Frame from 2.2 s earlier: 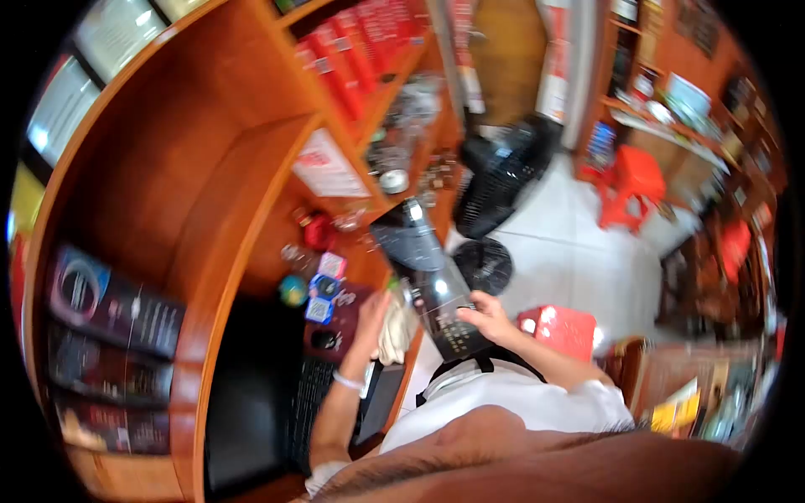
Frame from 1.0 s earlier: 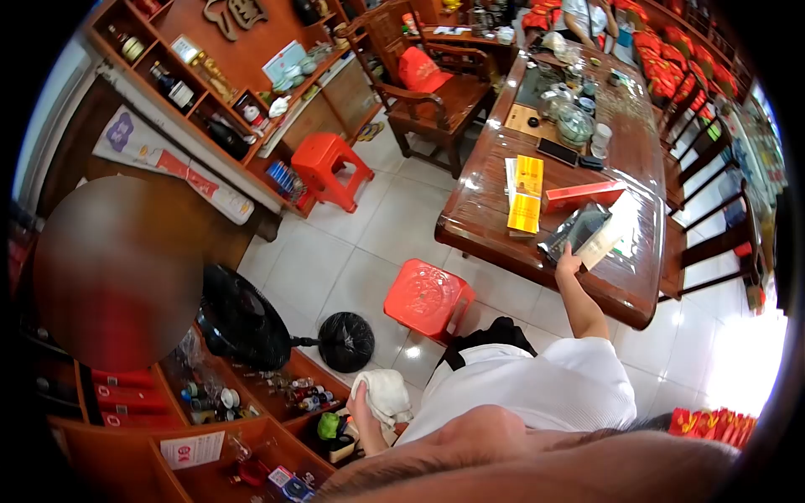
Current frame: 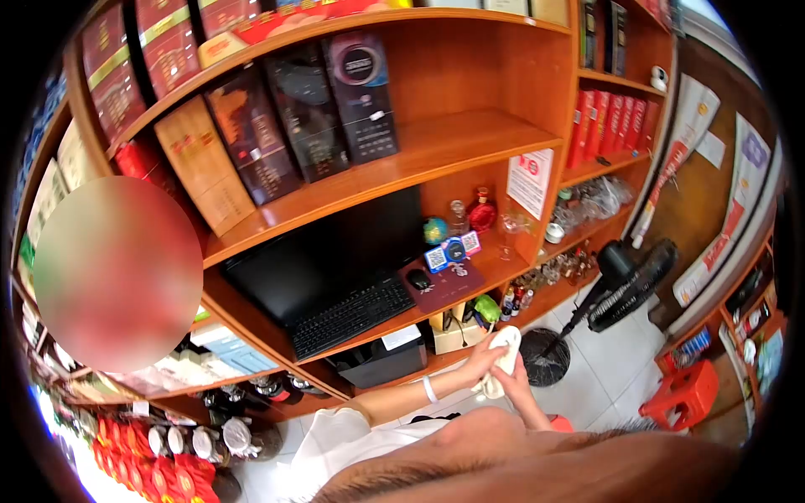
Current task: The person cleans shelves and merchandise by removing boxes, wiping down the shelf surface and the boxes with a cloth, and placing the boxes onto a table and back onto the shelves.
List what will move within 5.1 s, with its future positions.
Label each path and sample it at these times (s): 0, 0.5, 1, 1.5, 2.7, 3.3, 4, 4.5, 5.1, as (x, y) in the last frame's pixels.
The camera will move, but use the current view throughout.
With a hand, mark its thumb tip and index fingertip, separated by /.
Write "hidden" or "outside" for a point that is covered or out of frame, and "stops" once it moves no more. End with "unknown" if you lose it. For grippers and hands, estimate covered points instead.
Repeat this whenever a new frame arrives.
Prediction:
white cleaning cloth: (501, 360) (379, 369) (374, 379) (383, 371) (436, 307) (355, 305) (293, 239) (388, 173) (466, 115)
dark blue and purple 555 carton: (362, 97) (362, 97) (365, 95) (365, 96) (436, 294) (427, 337) (485, 294) (485, 304) (553, 322)
left hand: (505, 348)/(504, 335) (366, 359)/(372, 356) (357, 373)/(363, 371) (366, 366)/(375, 363) (445, 338)/(441, 304) (348, 299)/(345, 288) (280, 235)/(264, 212) (397, 157)/(398, 147) (489, 118)/(488, 119)
right hand: (493, 367)/(506, 347) (416, 148)/(421, 138) (373, 131)/(375, 126) (383, 131)/(379, 129) (474, 326)/(472, 317) (468, 354)/(461, 343) (507, 326)/(503, 323) (506, 343)/(505, 340) (548, 374)/(552, 371)

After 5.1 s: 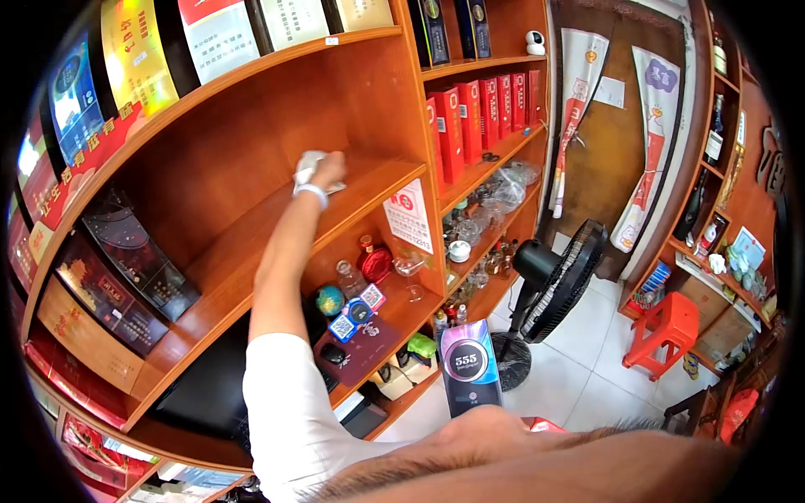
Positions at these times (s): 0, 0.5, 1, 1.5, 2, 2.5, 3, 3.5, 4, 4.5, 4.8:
white cleaning cloth: (314, 172) (447, 285) (314, 348) (340, 451) (155, 410) (156, 389) stops
dark blue and purple 555 carton: (472, 381) (491, 347) (379, 392) (365, 348) (235, 198) (222, 198) (242, 171) (244, 172) (270, 155) stops
left hand: (340, 166)/(340, 166) (432, 276)/(438, 259) (302, 365)/(315, 353) (325, 443)/(333, 433) (133, 402)/(137, 393) (147, 369)/(148, 376) (147, 371)/(146, 372) stops
right hand: (489, 426)/(493, 420) (499, 393)/(497, 384) (415, 425)/(411, 412) (403, 376)/(396, 365) (268, 253)/(269, 230) (247, 234)/(247, 219) (261, 198)/(264, 189) (264, 209)/(266, 198) (291, 194)/(291, 184) (289, 198)/(294, 183) (302, 172)/(318, 157)

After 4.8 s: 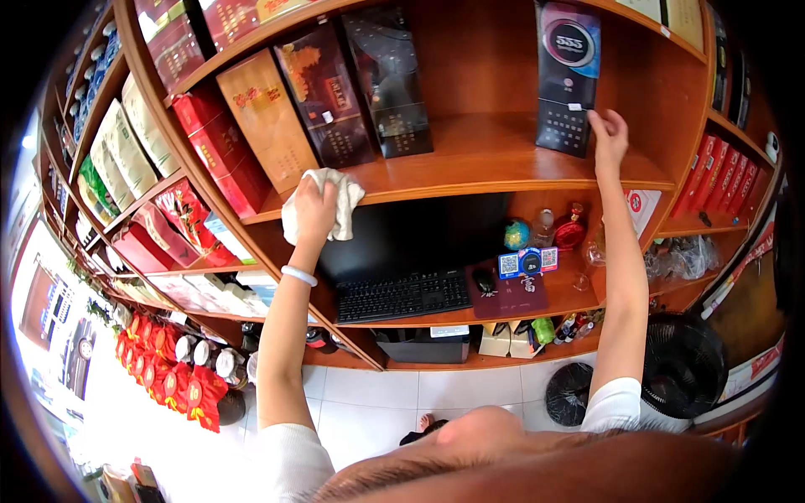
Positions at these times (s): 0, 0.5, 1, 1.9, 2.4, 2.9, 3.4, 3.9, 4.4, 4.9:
white cleaning cloth: (326, 204) (323, 204) (319, 206) (410, 242) (412, 243) (430, 136) (437, 127) (406, 174) (465, 127) (460, 151)
glossy black carton: (389, 82) (389, 82) (402, 86) (406, 208) (431, 238) (550, 231) (589, 208) (491, 128) (585, 186) (545, 144)
left hand: (330, 183)/(326, 181) (349, 205)/(331, 182) (344, 204)/(326, 187) (433, 280)/(433, 237) (437, 295)/(444, 261) (460, 140)/(444, 118) (466, 135)/(449, 117) (430, 187)/(416, 161) (494, 133)/(487, 124) (488, 167)/(478, 148)
right hand: (592, 115)/(606, 112) (413, 121)/(439, 94) (413, 116)/(422, 109) (455, 256)/(463, 223) (475, 286)/(481, 254) (567, 296)/(579, 267) (594, 280)/(608, 251) (528, 158)/(523, 147) (600, 271)/(611, 236) (567, 173)/(565, 158)

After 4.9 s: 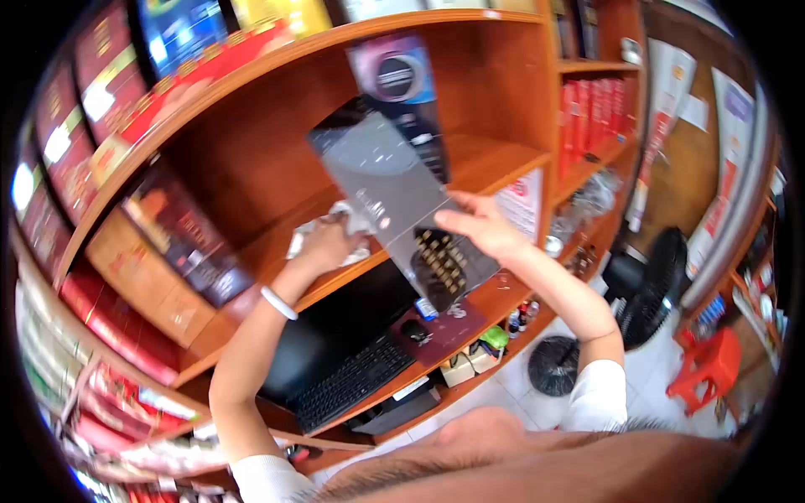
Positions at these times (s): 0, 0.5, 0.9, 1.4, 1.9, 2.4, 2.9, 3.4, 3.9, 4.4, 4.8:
white cleaning cloth: (330, 236) (253, 327) (250, 331) (249, 332) (248, 331) (248, 331) (247, 327) (246, 321) (295, 297) stops
glossy black carton: (402, 205) (291, 176) (248, 191) (240, 193) stops
gold carton with red flowers: (150, 278) (150, 278) (150, 278) (150, 278) (150, 278) (150, 278) (150, 278) (150, 278) (150, 278) (148, 281) (137, 305)
left hand: (362, 241)/(345, 224) (273, 339)/(253, 317) stops
right hand: (437, 219)/(430, 201) (318, 207)/(318, 186) (275, 218)/(274, 192) (265, 218)/(262, 200) (263, 219)/(261, 202) (264, 218)/(264, 202) (263, 217)/(267, 200) (283, 328)/(268, 272) (291, 282)/(277, 254) stops

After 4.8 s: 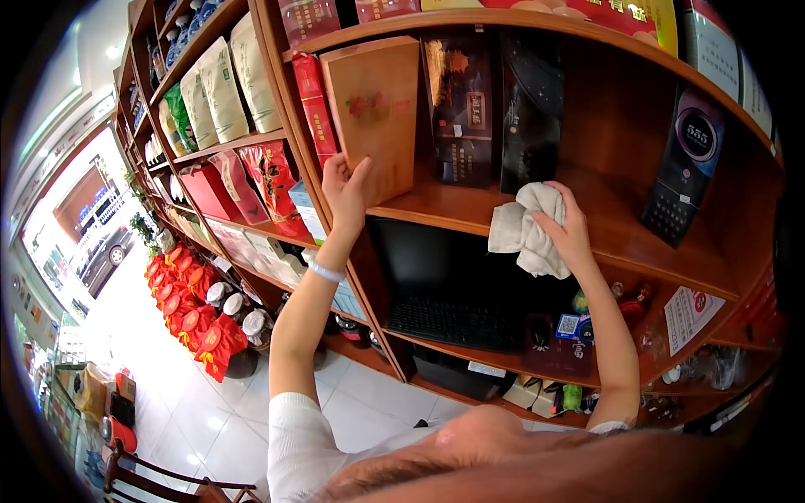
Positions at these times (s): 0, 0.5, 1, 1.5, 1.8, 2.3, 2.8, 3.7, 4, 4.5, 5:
white cleaning cloth: (530, 230) (390, 321) (409, 291) (385, 320) (379, 135) (422, 143) (409, 151) (369, 174) (353, 184) (295, 103) (287, 113)
gold carton with red flowers: (374, 123) (368, 312) (394, 362) (319, 325) (328, 336) (321, 350) (315, 335) (335, 176) (298, 212) (263, 297) (265, 311)
shiny red carton: (316, 116) (316, 116) (316, 116) (316, 116) (316, 116) (316, 116) (316, 116) (295, 125) (250, 161) (212, 252) (218, 266)
left hand: (365, 162)/(353, 153) (363, 333)/(362, 321) (377, 375)/(379, 361) (307, 344)/(315, 336) (319, 355)/(325, 347) (316, 369)/(319, 363) (310, 358)/(313, 347) (330, 200)/(321, 180) (305, 243)/(291, 221) (272, 327)/(264, 311) (275, 338)/(267, 322)
right hand: (537, 213)/(546, 185) (395, 363)/(385, 327) (404, 276)/(401, 276) (380, 314)/(383, 294) (386, 131)/(391, 101) (403, 146)/(407, 130) (401, 152)/(408, 141) (354, 179)/(360, 165) (341, 179)/(343, 170) (291, 117)/(291, 82) (293, 123)/(267, 108)

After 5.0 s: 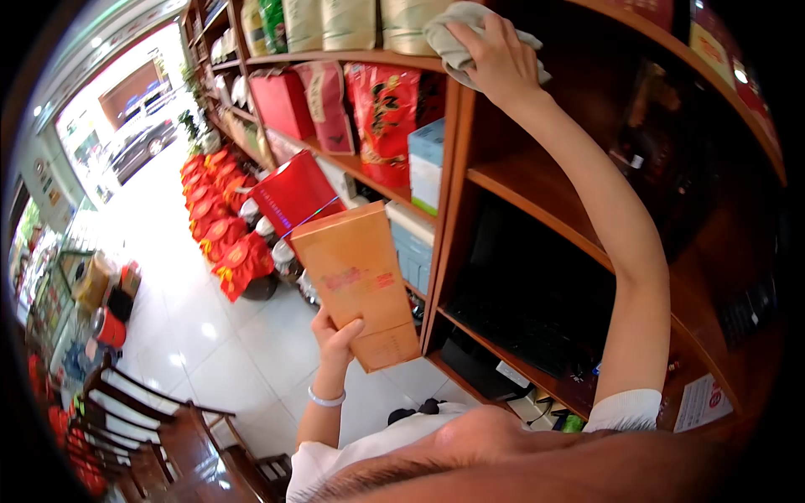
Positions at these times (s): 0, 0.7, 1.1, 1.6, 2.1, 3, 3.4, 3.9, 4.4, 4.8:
white cleaning cloth: (472, 44) (455, 269) (406, 332) (553, 178) (557, 147) (580, 60) (539, 94) (524, 136) (597, 197) (616, 236)
gold carton with red flowers: (357, 285) (260, 385) (251, 411) (309, 344) (356, 312) (338, 315) (341, 315) (366, 302) (475, 229) (557, 155)
shiny red carton: (302, 207) (176, 349) (161, 378) (233, 274) (303, 235) (288, 252) (288, 246) (323, 211) (437, 91) (506, 10)
left hand: (358, 320)/(347, 293) (276, 415)/(255, 396) (271, 440)/(251, 422) (313, 375)/(299, 352) (352, 340)/(346, 318) (336, 339)/(330, 322) (336, 343)/(331, 325) (360, 342)/(353, 308) (460, 284)/(456, 233) (539, 195)/(535, 162)
right hand: (471, 60)/(450, 26) (429, 275)/(429, 273) (406, 338)/(397, 321) (557, 193)/(572, 153) (547, 153)/(557, 130) (565, 61)/(566, 41) (543, 83)/(543, 78) (514, 147)/(518, 152) (595, 193)/(591, 181) (604, 228)/(603, 162)

